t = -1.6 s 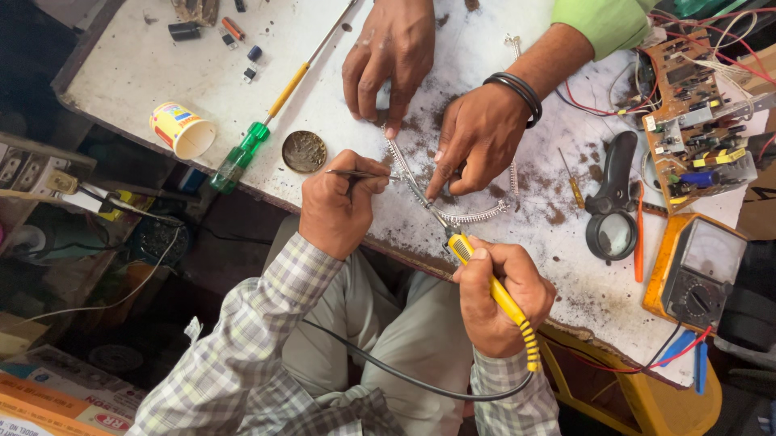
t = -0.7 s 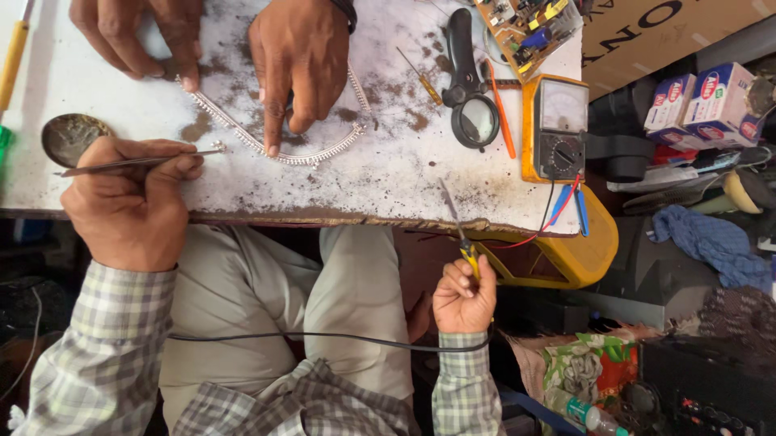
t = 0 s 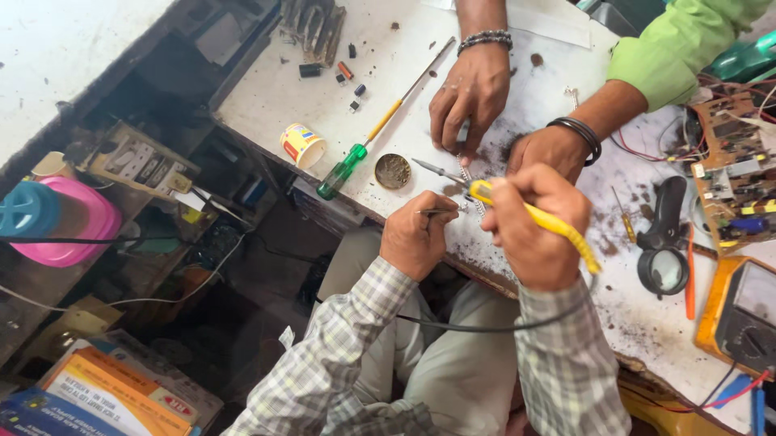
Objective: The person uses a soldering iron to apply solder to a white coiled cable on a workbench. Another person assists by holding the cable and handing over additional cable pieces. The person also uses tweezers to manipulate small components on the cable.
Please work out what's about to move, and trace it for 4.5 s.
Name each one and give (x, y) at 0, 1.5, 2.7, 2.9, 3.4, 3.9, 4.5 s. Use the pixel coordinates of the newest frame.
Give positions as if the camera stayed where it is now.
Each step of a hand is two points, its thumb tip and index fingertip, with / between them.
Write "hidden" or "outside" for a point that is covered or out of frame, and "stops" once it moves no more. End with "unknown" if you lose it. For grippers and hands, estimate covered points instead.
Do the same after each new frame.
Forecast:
yellow soldering iron: (487, 194) (542, 279) (607, 412) (609, 423) (411, 319) (239, 78) hidden
metal tweezers: (436, 211) (443, 201) (422, 216) (425, 222) (288, 255) (43, 330) hidden
tiny silver piece: (464, 210) (475, 201) (470, 230) (473, 237) hidden hidden hidden
left hand: (449, 208)/(450, 204) (454, 201)/(456, 199) (443, 224)/(441, 218) (447, 229)/(445, 223) (321, 249)/(317, 246) (79, 305)/(64, 306) (288, 196)/(289, 198)
right hand: (501, 182)/(499, 198) (564, 270)/(555, 280) (635, 422)/(614, 425) outside/(623, 433) (413, 343)/(425, 325) (215, 109)/(219, 70) (295, 220)/(307, 205)

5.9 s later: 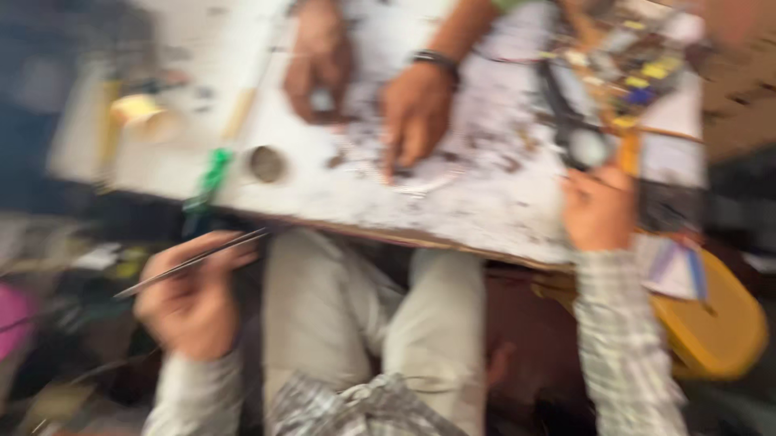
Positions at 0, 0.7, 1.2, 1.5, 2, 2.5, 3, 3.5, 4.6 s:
metal tweezers: (194, 262) (327, 182) (334, 176) (333, 176) (318, 191) (312, 190) (323, 205) (316, 191) (317, 191)
tiny silver piece: hidden (363, 166) (365, 161) (363, 163) (349, 171) (337, 163) (336, 163) (336, 158) (343, 159)
small flat metal blade: hidden (563, 188) (486, 205) (409, 194) (366, 184) (355, 177) (353, 172) (348, 172) (353, 164)
left hand: (225, 246)/(218, 240) (341, 180)/(343, 172) (343, 172)/(348, 165) (341, 172)/(346, 164) (336, 182)/(327, 180) (332, 178)/(320, 172) (337, 185)/(327, 178) (333, 175)/(320, 172) (337, 176)/(327, 171)
right hand: (564, 184)/(572, 176) (565, 197)/(572, 208) (490, 221)/(497, 217) (415, 206)/(417, 188) (367, 192)/(372, 188) (357, 182)/(361, 183) (358, 178)/(362, 177) (350, 183)/(355, 174) (357, 173)/(360, 164)

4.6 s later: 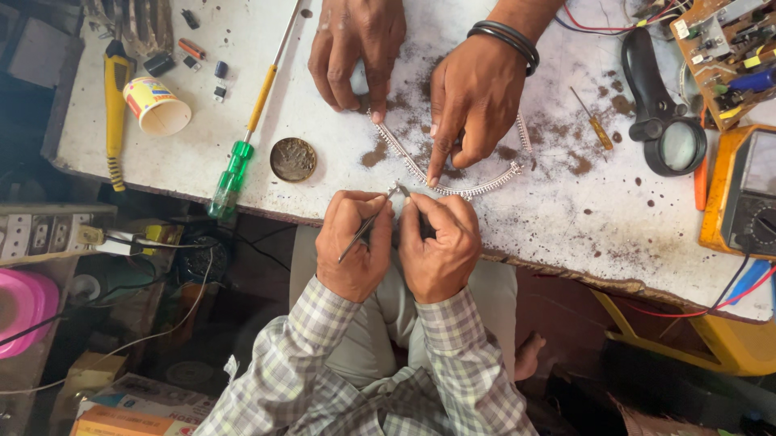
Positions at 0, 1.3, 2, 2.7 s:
metal tweezers: (364, 228) (368, 209) (366, 203) (387, 198)
small flat metal blade: (405, 191) (412, 194) (415, 194) (421, 189)
left hand: (387, 209)/(377, 205) (386, 200)/(382, 190) (388, 196)/(383, 195) (405, 200)/(397, 188)
right hand: (409, 202)/(414, 193) (415, 203)/(420, 194) (418, 204)/(423, 194) (428, 199)/(433, 192)

